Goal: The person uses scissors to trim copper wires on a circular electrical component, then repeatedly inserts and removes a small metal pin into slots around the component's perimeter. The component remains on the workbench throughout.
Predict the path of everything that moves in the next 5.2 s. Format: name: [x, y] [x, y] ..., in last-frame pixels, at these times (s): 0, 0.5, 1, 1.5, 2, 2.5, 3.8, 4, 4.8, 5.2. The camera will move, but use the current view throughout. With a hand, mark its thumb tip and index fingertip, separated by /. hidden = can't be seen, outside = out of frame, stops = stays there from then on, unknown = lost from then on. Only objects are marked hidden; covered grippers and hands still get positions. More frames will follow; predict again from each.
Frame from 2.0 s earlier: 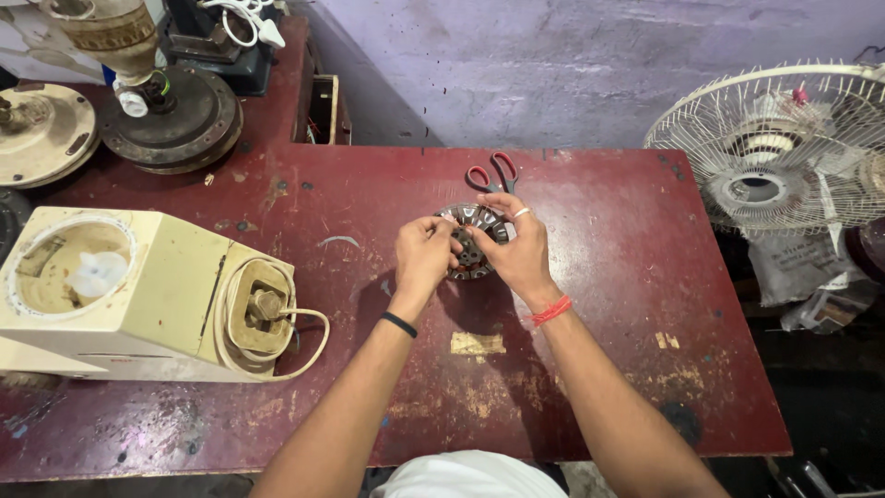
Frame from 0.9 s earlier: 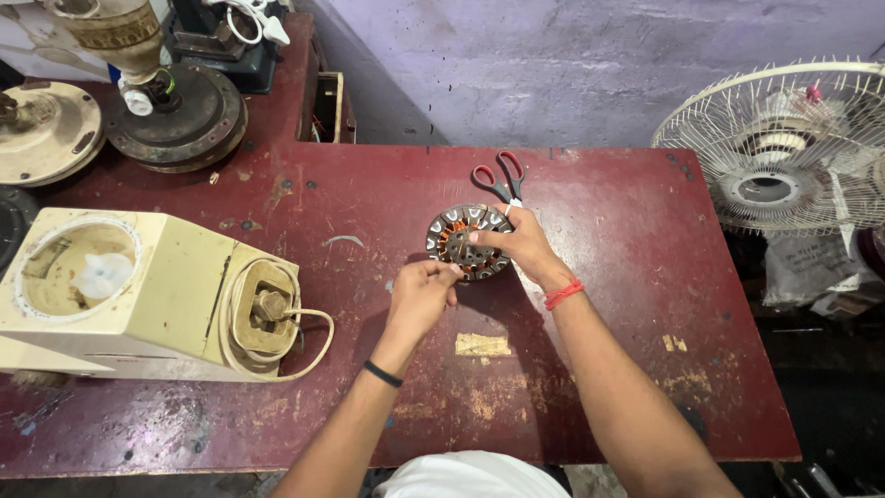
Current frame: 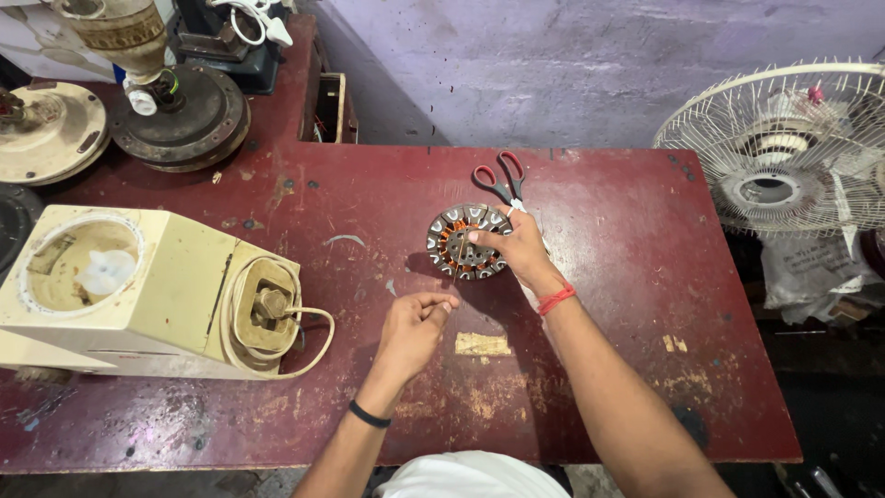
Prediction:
thin copper wire strand: [454, 285] [444, 307] hidden hidden hidden hidden hidden hidden hidden hidden
left hand: [446, 305]/[455, 305] [426, 345]/[436, 343] [398, 345]/[403, 333] [456, 241]/[462, 245] [409, 356]/[421, 358] [415, 335]/[410, 323] [406, 343]/[400, 322] [420, 340]/[415, 320] [461, 233]/[447, 225] [467, 241]/[457, 241]
right hand: [471, 236]/[474, 217] [473, 237]/[475, 219] [472, 233]/[474, 218] [471, 227]/[474, 220] [472, 229]/[474, 225] [473, 230]/[473, 222] [545, 494]/outside [542, 497]/outside [483, 225]/[488, 186] [480, 238]/[483, 203]

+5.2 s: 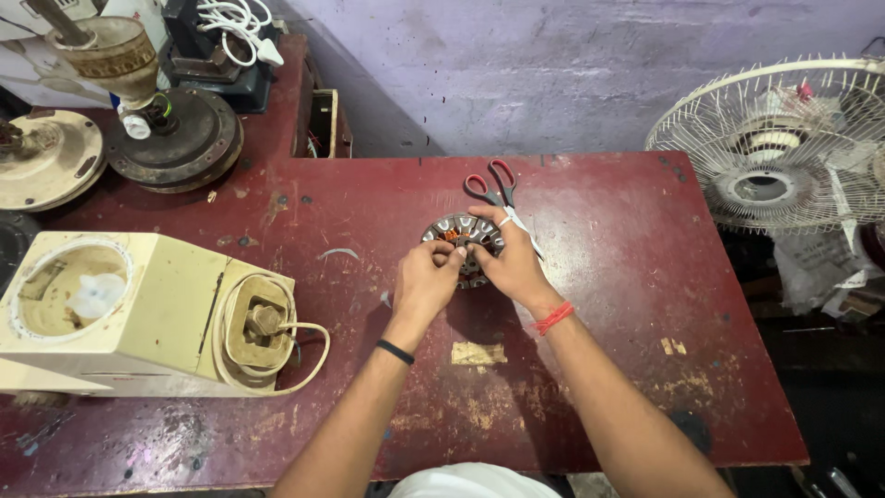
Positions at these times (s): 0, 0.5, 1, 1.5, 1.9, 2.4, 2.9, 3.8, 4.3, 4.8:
thin copper wire strand: hidden [449, 289] [443, 345] [453, 299] hidden hidden hidden [457, 240] [453, 260] [453, 267]
left hand: [460, 250]/[451, 250] [439, 318]/[441, 316] [433, 391]/[439, 384] [449, 320]/[461, 317] [437, 260]/[445, 266] [451, 235]/[456, 243] [449, 226]/[457, 237] [453, 244]/[458, 258] [439, 278]/[455, 280] [442, 288]/[458, 294]
right hand: [472, 247]/[474, 212] [467, 243]/[471, 214] [462, 246]/[451, 220] [464, 247]/[449, 231] [458, 248]/[456, 235] [472, 235]/[474, 226] [470, 234]/[472, 206] [469, 243]/[466, 230] stops

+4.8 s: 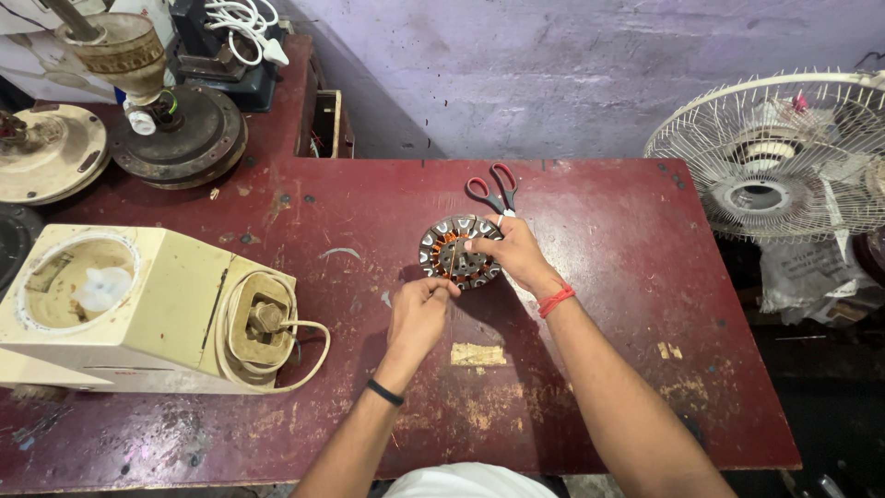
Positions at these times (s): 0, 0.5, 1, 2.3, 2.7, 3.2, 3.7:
thin copper wire strand: [452, 267] [446, 290] [446, 317] hidden hidden hidden hidden
left hand: [441, 288]/[457, 294] [436, 314]/[451, 311] [433, 349]/[448, 349] [429, 331]/[433, 332] [414, 400]/[419, 401] [420, 409]/[423, 412] [432, 329]/[442, 339]
right hand: [468, 246]/[466, 229] [466, 244]/[467, 232] [463, 244]/[464, 235] [463, 237]/[464, 234] [461, 238]/[463, 233] [458, 262]/[446, 239] [455, 264]/[441, 241]

